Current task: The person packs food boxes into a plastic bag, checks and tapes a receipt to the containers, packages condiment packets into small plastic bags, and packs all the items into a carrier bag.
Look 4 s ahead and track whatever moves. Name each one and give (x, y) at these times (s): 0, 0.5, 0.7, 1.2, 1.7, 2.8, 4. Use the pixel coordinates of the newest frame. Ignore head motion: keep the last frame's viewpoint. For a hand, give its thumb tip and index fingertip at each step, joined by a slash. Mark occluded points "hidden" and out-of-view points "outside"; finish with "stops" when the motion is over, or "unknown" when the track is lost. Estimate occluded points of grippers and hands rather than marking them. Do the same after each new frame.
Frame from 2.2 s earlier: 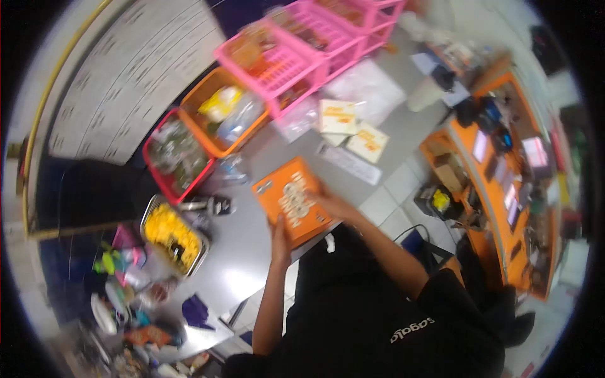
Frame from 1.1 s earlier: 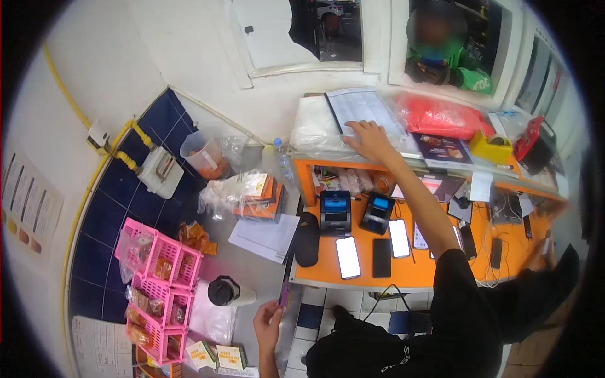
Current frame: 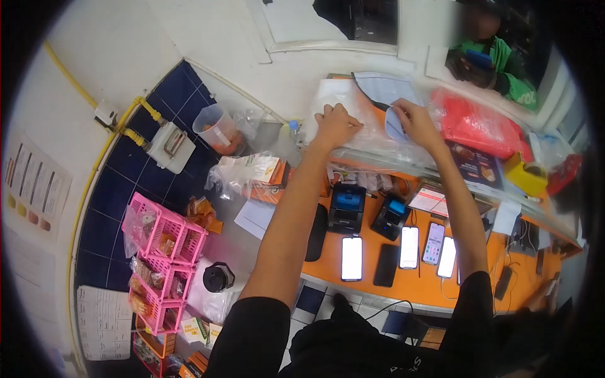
clear plastic bag: (359, 128) (354, 131) (349, 126) (340, 116) (334, 109) (293, 352) outside
left hand: (355, 130)/(354, 126) (351, 103)/(349, 108) (387, 130)/(381, 124) (395, 121)/(383, 106) (383, 124)/(360, 105) (270, 367)/(274, 352) outside
right hand: (395, 110)/(393, 110) (390, 126)/(387, 122) (393, 123)/(391, 119) (398, 106)/(396, 100) (379, 142)/(375, 131) (315, 331)/(311, 321) (272, 365)/(278, 360)

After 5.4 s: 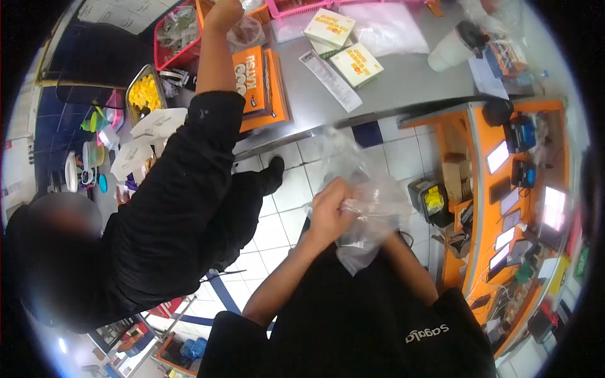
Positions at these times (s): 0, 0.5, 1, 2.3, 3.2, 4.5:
small orange Mang Katsu box: (247, 80) (247, 80) (247, 80) (387, 10) stops
large orange Mang Katsu box: (271, 94) (271, 94) (271, 94) (251, 91) (270, 95) (322, 124)
clear plastic bag: (364, 203) (358, 180) (306, 174) (262, 148) (274, 157) (305, 124)
left hand: (354, 198)/(347, 198) (315, 187)/(315, 171) (291, 204)/(293, 197) (286, 115)/(230, 120) (269, 163)/(250, 148) (272, 95)/(261, 80)
right hand: (355, 197)/(358, 188) (399, 171)/(399, 166) (262, 86)/(268, 58) (381, 27)/outside (282, 79)/(295, 75) (330, 101)/(317, 88)

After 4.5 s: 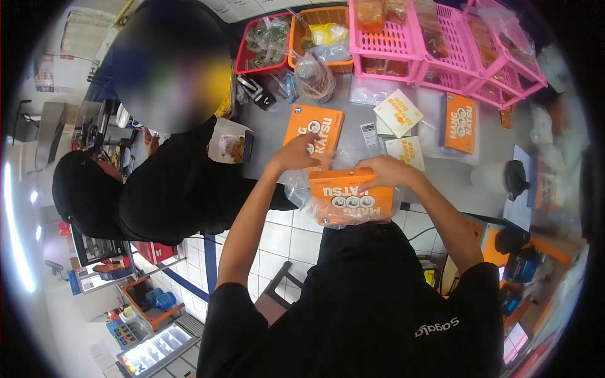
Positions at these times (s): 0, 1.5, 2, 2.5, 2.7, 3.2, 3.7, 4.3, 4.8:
large orange Mang Katsu box: (351, 198) (409, 194) (410, 212) (361, 225) (357, 223) (355, 218) (362, 184) (350, 195) (366, 191)
clear plastic bag: (336, 197) (412, 193) (415, 208) (350, 220) (352, 229) (348, 225) (351, 178) (365, 181) (371, 180)
left hand: (321, 162)/(319, 141) (339, 164)/(357, 174) (390, 159)/(405, 163) (408, 157)/(407, 160) (405, 171)/(398, 168) (390, 195)/(379, 138) (286, 175)/(287, 162) (331, 192)/(323, 182) (318, 192)/(312, 170)
right hand: (361, 193)/(359, 172) (418, 165)/(411, 154) (422, 186)/(425, 176) (353, 207)/(355, 195) (351, 207)/(361, 191) (357, 184)/(350, 173) (370, 159)/(363, 153) (351, 178)/(342, 171) (373, 173)/(369, 161)

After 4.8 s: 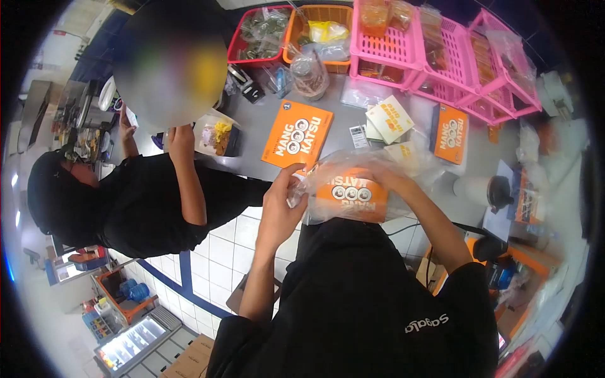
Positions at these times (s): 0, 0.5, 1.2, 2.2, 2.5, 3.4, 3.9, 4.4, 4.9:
small orange Mang Katsu box: (450, 134) (450, 134) (450, 134) (450, 134) (450, 134) (450, 134) (450, 134) (449, 144) (373, 213)
large orange Mang Katsu box: (350, 194) (334, 181) (299, 166) (299, 166) (299, 166) hidden hidden hidden hidden
large orange Mang Katsu box: (297, 136) (297, 136) (282, 138) (345, 192) (352, 212) (334, 175) (380, 176) (380, 194) (380, 194)
clear plastic bag: (359, 184) (323, 180) (319, 184) (300, 186) (304, 177) (342, 169) (359, 185) (352, 194) (330, 209)
left hand: (307, 194)/(303, 172) (278, 187)/(277, 172) (286, 218)/(288, 206) (291, 209)/(286, 199) (287, 196)/(290, 190) (342, 211)/(362, 187) (349, 188)/(333, 148) (332, 213)/(320, 196) (315, 224)/(315, 220)
right hand: (360, 176)/(356, 164) (344, 197)/(345, 194) (297, 129)/(326, 112) (398, 213)/(418, 188) (389, 228)/(397, 224) (373, 200)/(377, 196) (445, 176)/(463, 169) (436, 167)/(466, 146) (385, 245)/(381, 195)

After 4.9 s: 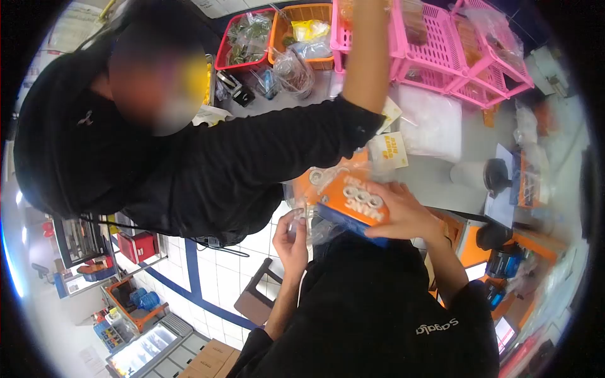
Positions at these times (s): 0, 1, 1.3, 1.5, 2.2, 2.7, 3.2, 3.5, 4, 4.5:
small orange Mang Katsu box: (357, 204) (336, 184) (333, 172) (329, 171) (331, 169) (333, 168) (333, 168) hidden hidden hidden
clear plastic bag: (317, 203) (336, 171) stops
small white box with yellow lettering: (388, 150) (385, 152) (386, 156) (405, 162) (315, 172) (312, 173) (311, 175) (306, 175) stops
small white box with yellow lettering: (389, 113) (389, 113) (389, 113) (389, 113) (389, 113) (377, 114) (362, 167) (348, 168) (350, 160) (350, 160)
small white box with yellow lettering: (364, 120) (364, 120) (364, 120) (364, 120) (364, 120) (364, 120) (364, 120) (364, 120) (376, 114) (347, 157)
left hand: (302, 218)/(302, 214) (328, 209)/(340, 175) (326, 198)/(328, 148) (325, 197)/(323, 149) (297, 179)/(283, 157) (312, 198)/(301, 150) (308, 204)/(301, 151) (319, 204)/(301, 150) unknown
right hand: (374, 236)/(367, 186) (397, 172)/(390, 134) (397, 175)/(392, 135) (414, 182)/(412, 140) (326, 190)/(324, 151) (383, 144)/(389, 93) (369, 194)/(363, 141) (355, 192)/(350, 143) (386, 129)/(373, 102) (356, 189)/(346, 129)

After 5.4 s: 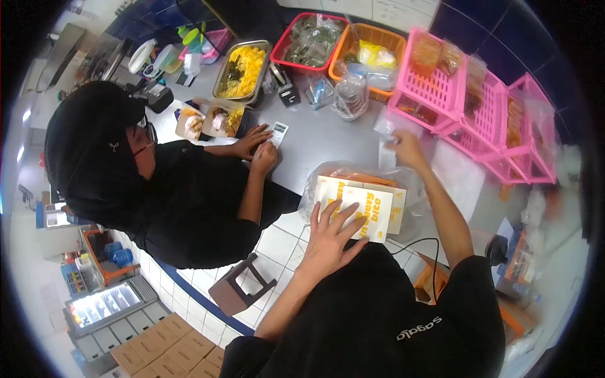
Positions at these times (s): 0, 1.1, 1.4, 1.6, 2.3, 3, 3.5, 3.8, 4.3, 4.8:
long white paper receipt: (388, 154) (257, 201) (255, 199) (255, 206) (254, 194) (277, 172) (301, 168) (335, 156) (341, 183) (345, 204)
strip of clear tape: hidden hidden hidden hidden (298, 105) (264, 121) (349, 156) (384, 168) (380, 180) (385, 186)
left hand: (362, 239)/(363, 218) (250, 209)/(261, 200) (246, 206)/(258, 198) (246, 213)/(257, 203) (247, 198)/(249, 182) (278, 180)/(279, 152) (281, 159)/(295, 135) (344, 186)/(356, 173) unknown
right hand: (386, 148)/(391, 140) (283, 90)/(284, 91) (292, 105)/(296, 106) (297, 108)/(301, 106) (291, 108)/(302, 99) (259, 133)/(284, 119) (336, 206)/(357, 157) (365, 192)/(394, 161) (383, 227)/(387, 188) (398, 235)/(404, 188)

